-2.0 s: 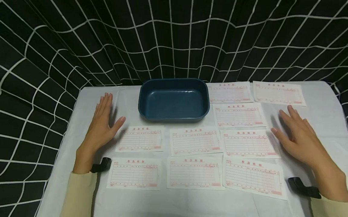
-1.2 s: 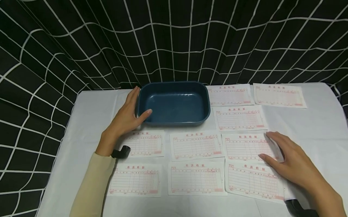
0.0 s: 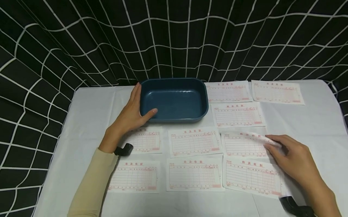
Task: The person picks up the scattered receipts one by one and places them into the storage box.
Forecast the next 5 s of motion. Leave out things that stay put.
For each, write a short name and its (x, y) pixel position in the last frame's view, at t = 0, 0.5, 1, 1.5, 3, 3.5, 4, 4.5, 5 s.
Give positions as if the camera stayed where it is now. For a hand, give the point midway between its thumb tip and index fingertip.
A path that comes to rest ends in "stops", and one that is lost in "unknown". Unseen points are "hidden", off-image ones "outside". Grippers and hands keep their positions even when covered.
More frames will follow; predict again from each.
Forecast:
white receipt with red print: (250, 145) (252, 138) (255, 136) (256, 121) (188, 92) (177, 95) (168, 106) stops
right hand: (265, 139) (270, 139) (275, 132) (277, 121) (210, 91) (198, 90) (217, 97) (233, 126) (246, 147)

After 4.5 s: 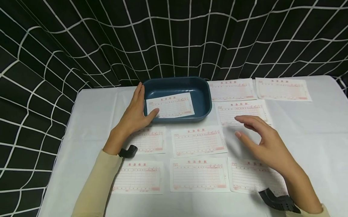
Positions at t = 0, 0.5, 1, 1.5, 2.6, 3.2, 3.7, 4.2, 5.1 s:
white receipt with red print: (257, 177) (257, 177) (257, 177) (257, 177) (258, 177) (253, 182) (245, 186) (245, 186) (246, 182)
right hand: (237, 125) (251, 146) (262, 162) (263, 171) (268, 172) (275, 169) (274, 183) (271, 185) (271, 185)

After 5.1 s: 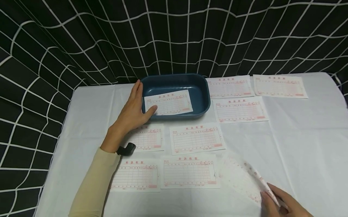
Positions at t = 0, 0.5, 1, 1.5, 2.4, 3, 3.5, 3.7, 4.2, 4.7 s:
white receipt with red print: (245, 178) (258, 158) (254, 138) (220, 111) (182, 98) (175, 105) stops
right hand: (268, 181) (278, 162) (280, 139) (245, 111) (203, 93) (208, 87) (211, 99) (211, 106) (208, 121) (205, 129)

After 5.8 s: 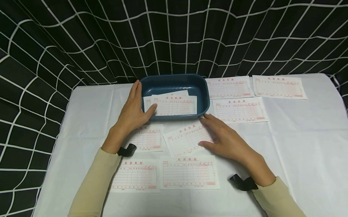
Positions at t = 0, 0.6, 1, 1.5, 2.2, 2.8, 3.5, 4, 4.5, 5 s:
white receipt with red print: (191, 139) (190, 139) (191, 134) (193, 129) (188, 108) (186, 95) (177, 96) (174, 106) stops
right hand: (206, 129) (207, 127) (211, 129) (215, 121) (213, 101) (213, 91) (200, 88) (204, 85) (225, 82) (258, 76)

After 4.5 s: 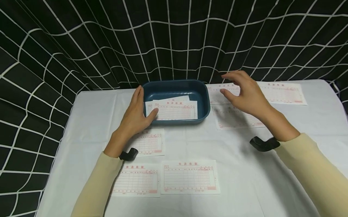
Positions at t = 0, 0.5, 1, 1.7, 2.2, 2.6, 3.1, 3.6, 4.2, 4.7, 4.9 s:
white receipt with red print: (280, 93) (280, 93) (280, 93) (280, 93) (279, 91) (280, 90) (283, 86) (283, 84) (270, 76) (241, 81) (228, 84)
right hand: (225, 87) (258, 82) (279, 84) (289, 88) (292, 90) (296, 95) (300, 94) (297, 84) (290, 76) (261, 84) (248, 86)

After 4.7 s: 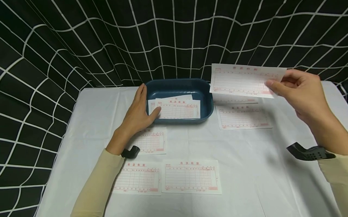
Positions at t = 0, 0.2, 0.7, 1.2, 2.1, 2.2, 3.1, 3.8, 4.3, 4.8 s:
white receipt with red print: (246, 81) (233, 84) (203, 93) (180, 99) (171, 108) stops
right hand: (266, 84) (253, 86) (225, 93) (201, 97) (195, 94) (196, 95) (206, 119) (209, 150) (212, 164) (212, 169)

